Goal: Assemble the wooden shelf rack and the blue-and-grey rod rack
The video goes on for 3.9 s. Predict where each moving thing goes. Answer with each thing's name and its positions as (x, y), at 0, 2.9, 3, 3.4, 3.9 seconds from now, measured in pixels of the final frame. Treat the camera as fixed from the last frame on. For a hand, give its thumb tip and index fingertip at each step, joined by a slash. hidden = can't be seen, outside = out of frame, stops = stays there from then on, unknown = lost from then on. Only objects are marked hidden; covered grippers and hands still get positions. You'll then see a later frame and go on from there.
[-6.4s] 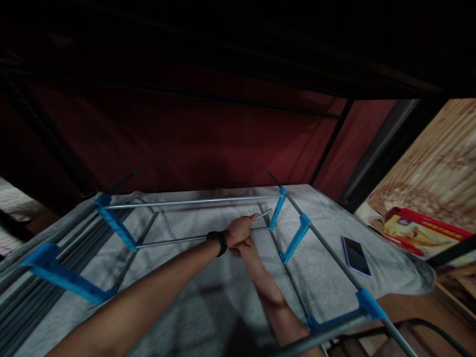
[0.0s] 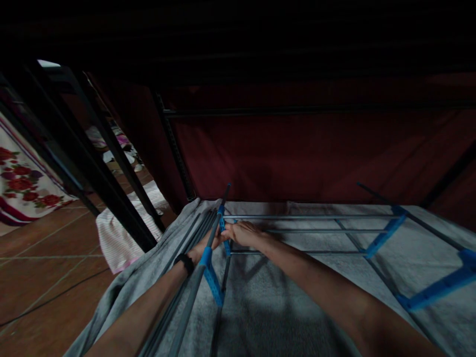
grey metal rod: (309, 216) (309, 216) (309, 216) (307, 207) (313, 218)
right hand: (222, 233)/(226, 234) (228, 233)/(229, 231) (228, 233)/(229, 231) (234, 225)/(232, 224) (232, 237)/(234, 235)

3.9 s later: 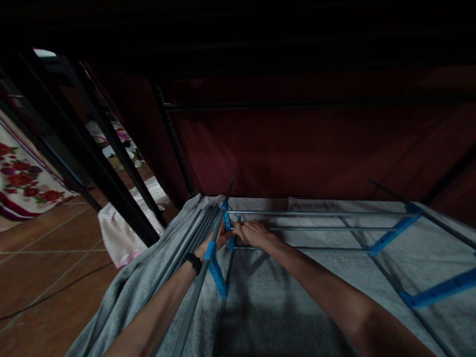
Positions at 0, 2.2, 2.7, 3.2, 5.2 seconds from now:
grey metal rod: (312, 229) (329, 223) stops
grey metal rod: (316, 213) (316, 213) (294, 211) (287, 209) (275, 209)
blue-and-grey rod rack frame: (302, 249) (327, 253) (341, 249) (333, 248) (318, 242)
left hand: (236, 233)/(233, 228) (276, 188)/(272, 180) (406, 219)/(401, 213) (404, 214)/(402, 212) (393, 211)/(388, 213)
right hand: (234, 232)/(236, 230) (451, 206)/(436, 207) (417, 205)/(406, 205) (404, 205)/(399, 207) (393, 209)/(395, 209)

